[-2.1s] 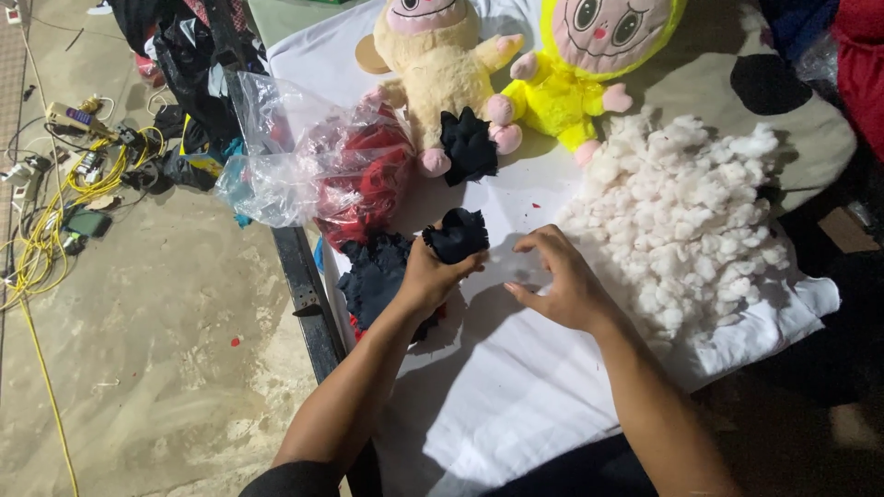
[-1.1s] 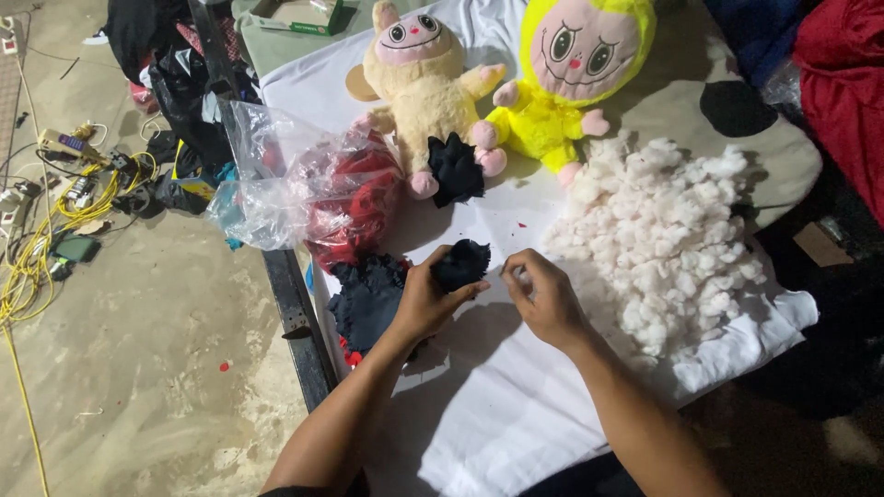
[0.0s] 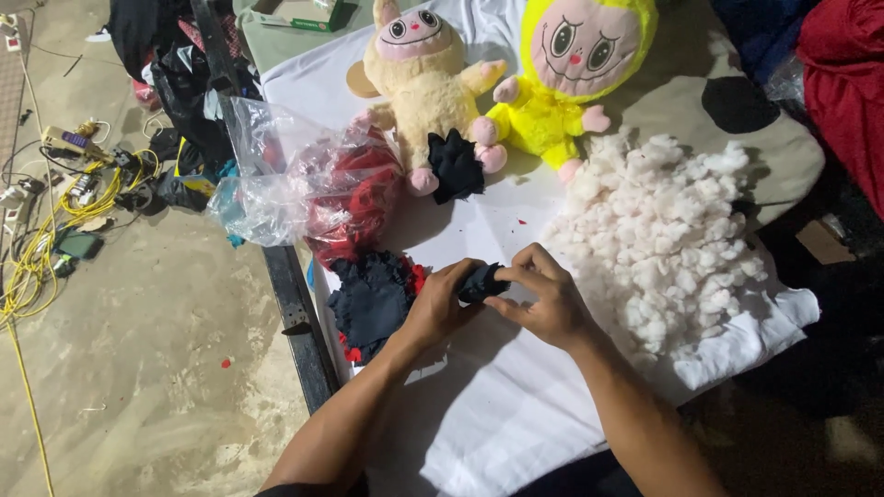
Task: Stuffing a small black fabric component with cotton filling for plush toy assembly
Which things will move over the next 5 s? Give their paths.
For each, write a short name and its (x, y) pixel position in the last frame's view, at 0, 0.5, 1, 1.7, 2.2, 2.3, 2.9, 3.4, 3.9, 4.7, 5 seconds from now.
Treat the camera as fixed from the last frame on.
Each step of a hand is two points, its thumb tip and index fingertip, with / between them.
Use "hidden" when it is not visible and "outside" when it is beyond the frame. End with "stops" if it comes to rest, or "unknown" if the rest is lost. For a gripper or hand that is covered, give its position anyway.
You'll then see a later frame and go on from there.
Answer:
small black fabric piece with jagged edges: (478, 283) (484, 283) (483, 276) (467, 255) (467, 254) (467, 255) (470, 262) (476, 265) (477, 264) (483, 266) (486, 267)
small tuft of white cotton: hidden hidden hidden hidden hidden hidden hidden (506, 242) (509, 257) (504, 262) (503, 269)
left hand: (484, 307)/(490, 268) (484, 305)/(488, 267) (485, 299)/(488, 257) (473, 276)/(469, 245) (472, 276)/(465, 244) (473, 277)/(466, 245) (472, 280)/(471, 250) (477, 284)/(476, 250) (475, 289)/(476, 252) (489, 287)/(486, 254) (492, 290)/(491, 253)
right hand: (488, 299)/(497, 284) (490, 298)/(499, 279) (488, 296)/(495, 278) (526, 256)/(508, 244) (512, 214)/(517, 197) (518, 199)/(524, 179) (520, 202)/(519, 202) (515, 242)/(503, 246) (515, 253)/(518, 255) (507, 261)/(510, 262) (505, 268)/(505, 270)

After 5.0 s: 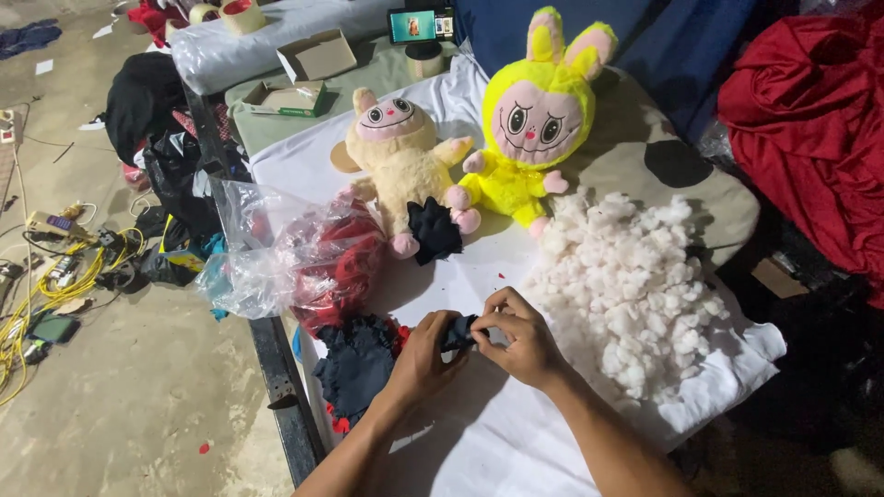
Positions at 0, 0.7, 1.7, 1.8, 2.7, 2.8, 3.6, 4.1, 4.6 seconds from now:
small black fabric piece with jagged edges: (459, 331) (459, 333) (462, 347) (460, 340) (460, 327) (458, 324) (458, 331) (439, 314) (438, 321)
left hand: (466, 354)/(462, 318) (463, 359)/(457, 320) (461, 368)/(466, 322) (460, 364)/(462, 317) (454, 345)/(454, 308) (454, 344)/(452, 306) (459, 351)/(462, 318) (459, 328)/(430, 313) (475, 341)/(454, 318)
right hand: (475, 332)/(476, 334) (462, 349)/(470, 338) (469, 357)/(484, 367) (474, 352)/(480, 360) (476, 338)/(488, 352) (472, 337)/(479, 347) (475, 335)/(486, 353) (500, 334)/(491, 311) (474, 330)/(487, 319)

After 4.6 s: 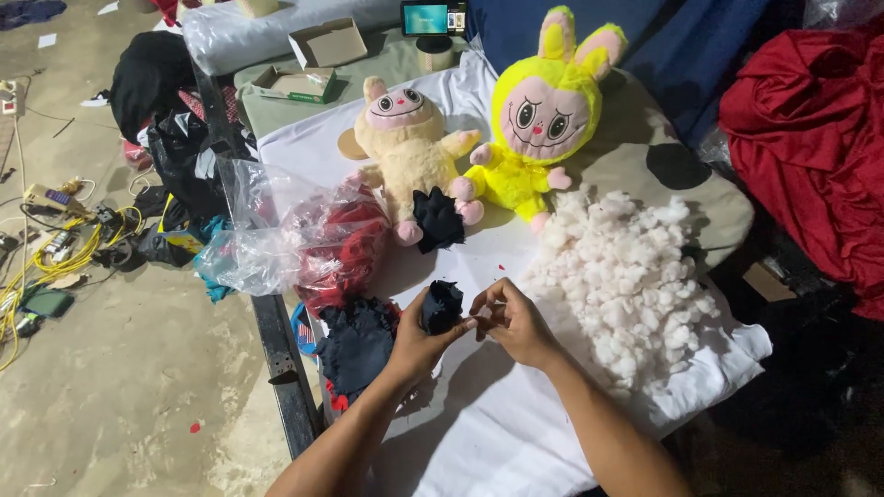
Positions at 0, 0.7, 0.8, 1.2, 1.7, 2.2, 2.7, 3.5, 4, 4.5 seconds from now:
small black fabric piece with jagged edges: (441, 306) (442, 308) (441, 309) (404, 290) (443, 311) (453, 317) (461, 314) (459, 311) (460, 331) (460, 331)
left hand: (475, 327)/(456, 304) (468, 322)/(459, 313) (472, 323)/(459, 315) (428, 296)/(412, 287) (471, 333)/(459, 320) (455, 330)/(449, 297) (467, 332)/(465, 301) (461, 314)/(458, 302) (454, 306)/(452, 329) (445, 305)/(467, 302)
right hand: (475, 318)/(488, 308) (470, 330)/(474, 307) (471, 328)/(474, 311) (475, 332)/(478, 330) (473, 332)/(472, 322) (501, 294)/(493, 295) (488, 300)/(488, 297) (470, 329)/(474, 309) (458, 346)/(477, 356) (457, 350)/(479, 355)

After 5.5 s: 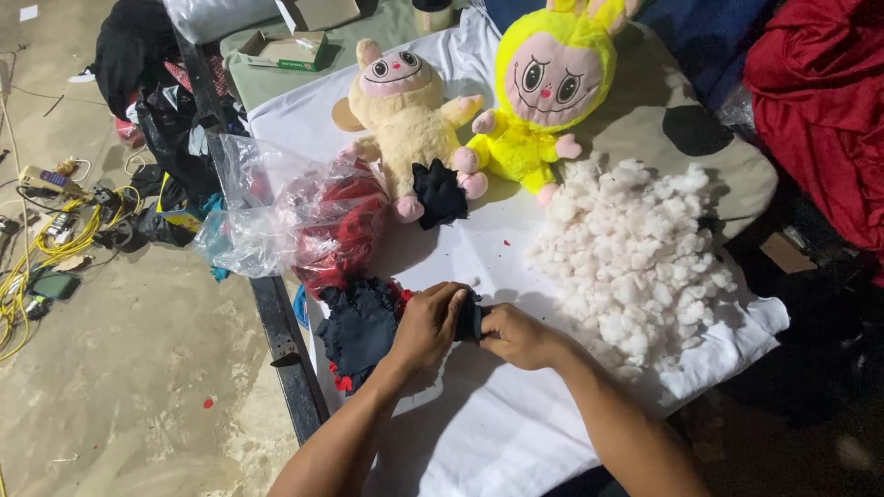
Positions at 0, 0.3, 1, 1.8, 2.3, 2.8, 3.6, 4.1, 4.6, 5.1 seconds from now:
small black fabric piece with jagged edges: (468, 318) (464, 303) (466, 305) (469, 323) (470, 296) (431, 272) (454, 292) (461, 297) (463, 299) (465, 307)
small tuft of white cotton: (474, 282) (474, 282) (474, 282) (474, 282) (474, 282) (474, 282) (498, 276) (478, 291) hidden hidden
left hand: (460, 291)/(472, 300) (442, 278)/(452, 301) (446, 280)/(454, 305) (461, 289)/(468, 309) (477, 311)/(466, 280) (444, 285)/(433, 263) (459, 314)/(457, 274) (471, 318)/(469, 288) (473, 323)/(471, 291) (479, 325)/(463, 294)
right hand: (473, 340)/(502, 351) (462, 331)/(476, 315) (468, 322)/(481, 318) (482, 321)/(473, 329) (505, 278)/(500, 264) (504, 292)/(497, 263) (498, 278)/(495, 264) (482, 288)/(482, 286) (477, 309)/(478, 304) (468, 322)/(482, 317)

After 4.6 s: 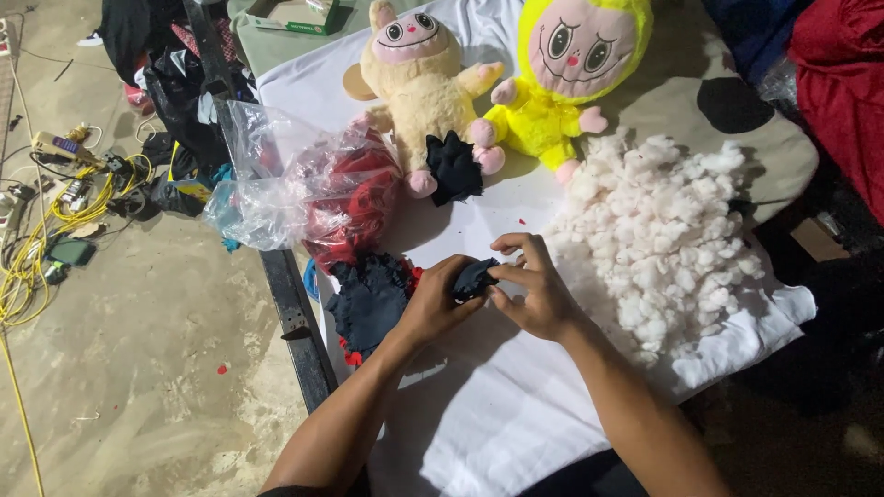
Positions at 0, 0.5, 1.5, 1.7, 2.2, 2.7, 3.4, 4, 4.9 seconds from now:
small black fabric piece with jagged edges: (474, 277) (475, 285) (480, 275) (480, 280) (473, 294) (476, 293) (477, 290) (476, 274) (452, 261)
left hand: (484, 303)/(482, 269) (489, 304)/(474, 272) (477, 296)/(466, 246) (479, 306)/(475, 258) (472, 316)/(486, 276) (467, 312)/(476, 286) (467, 308)/(481, 277) (474, 295)/(473, 264) (462, 275)/(452, 243)
right hand: (488, 289)/(489, 283) (478, 301)/(493, 296) (478, 291)/(500, 280) (477, 296)/(500, 287) (479, 307)/(507, 321) (489, 299)/(513, 316) (497, 296)/(516, 315) (498, 283)/(498, 284) (569, 244)/(594, 201)

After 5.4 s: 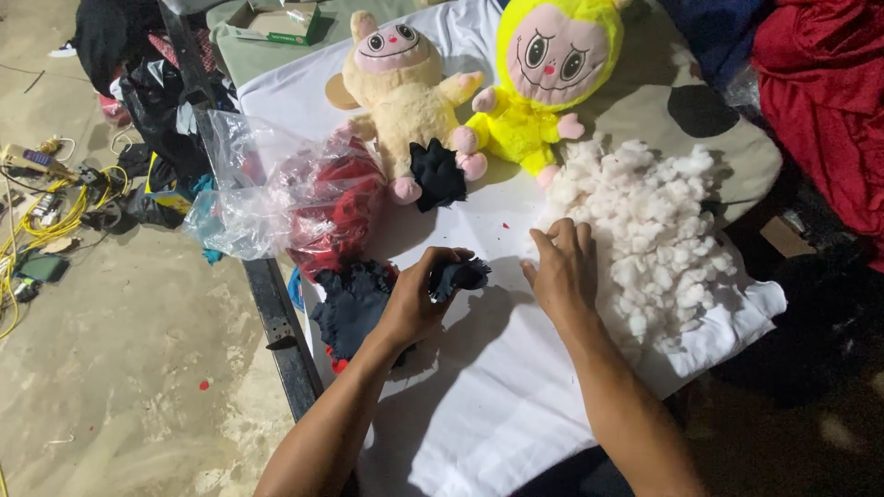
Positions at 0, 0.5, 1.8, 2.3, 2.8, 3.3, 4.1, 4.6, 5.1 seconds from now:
small black fabric piece with jagged edges: (457, 277) (455, 281) (448, 294) (448, 293) (445, 291) (447, 295) (426, 275) (433, 283) (440, 293)
left hand: (459, 289)/(459, 257) (461, 301)/(461, 256) (467, 286)/(466, 277) (465, 283)/(466, 275) (464, 290)/(463, 264) (463, 294)/(468, 280) (441, 276)/(440, 258) (446, 273)/(454, 263) (463, 288)/(462, 278)
right hand: (526, 265)/(534, 237) (523, 252)/(529, 240) (481, 285)/(479, 278) (481, 286)/(477, 259) (502, 274)/(489, 264) (477, 290)/(477, 288) (476, 312)/(487, 311) (474, 287)/(474, 281) (469, 287)/(469, 282)

